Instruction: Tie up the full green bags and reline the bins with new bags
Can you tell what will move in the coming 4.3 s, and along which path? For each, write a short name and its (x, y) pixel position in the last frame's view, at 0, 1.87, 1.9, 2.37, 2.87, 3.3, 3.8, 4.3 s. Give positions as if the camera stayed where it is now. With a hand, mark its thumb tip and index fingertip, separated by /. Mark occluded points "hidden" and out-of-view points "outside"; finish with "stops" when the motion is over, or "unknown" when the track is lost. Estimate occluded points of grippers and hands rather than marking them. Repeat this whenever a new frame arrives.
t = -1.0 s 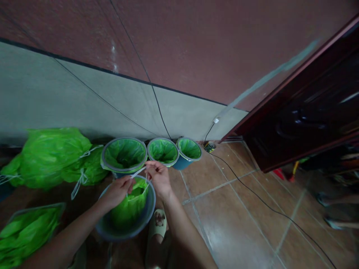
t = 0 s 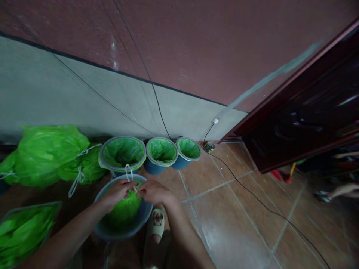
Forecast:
left hand: (138, 183)/(137, 189) (125, 184)/(123, 185) (125, 183)/(123, 184) (129, 174)/(126, 178) (128, 172)/(132, 165) (140, 185)/(139, 187) (139, 186)/(136, 192) (137, 180)/(134, 185)

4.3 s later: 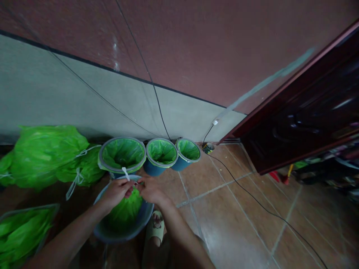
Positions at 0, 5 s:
full green drawstring bag: (125, 209) (11, 205)
left hand: (137, 181)/(135, 187) (8, 262)/(1, 242)
right hand: (136, 186)/(135, 187) (27, 230)/(20, 232)

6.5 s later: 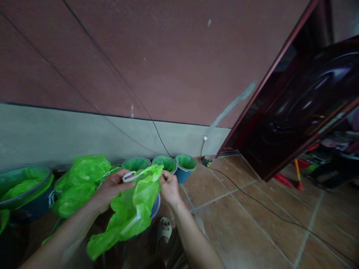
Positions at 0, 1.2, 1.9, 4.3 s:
empty green bin liner: (132, 209) (131, 194) (132, 206) (134, 202)
left hand: (137, 183)/(133, 178) (98, 177)/(101, 175) (108, 187)/(117, 178) (89, 202)/(92, 197)

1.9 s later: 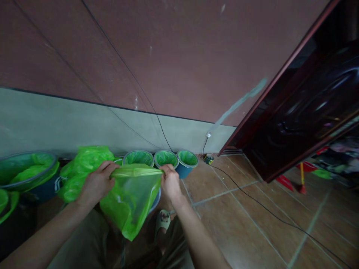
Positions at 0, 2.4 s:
left hand: (110, 176)/(119, 168) (91, 189)/(95, 185)
right hand: (166, 176)/(158, 170) (186, 191)/(183, 186)

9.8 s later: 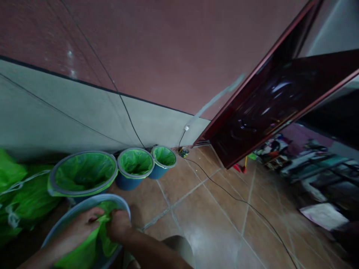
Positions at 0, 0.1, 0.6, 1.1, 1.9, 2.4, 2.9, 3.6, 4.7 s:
empty green bin liner: (93, 241) (94, 239) (85, 238) (85, 257) (88, 248) (93, 251) (97, 251) (92, 249) (96, 247)
left hand: (102, 221)/(104, 217) (105, 218)/(105, 216) (61, 213)/(63, 215) (66, 211)/(67, 216) (76, 211)/(76, 216) (78, 216)/(83, 216) unknown
right hand: (109, 227)/(109, 224) (110, 226)/(110, 223) (106, 254)/(101, 256) unknown

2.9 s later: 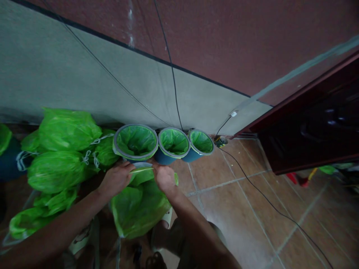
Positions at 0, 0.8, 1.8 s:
right hand: (154, 170)/(152, 172) (152, 172)/(152, 165) (157, 170)/(154, 173)

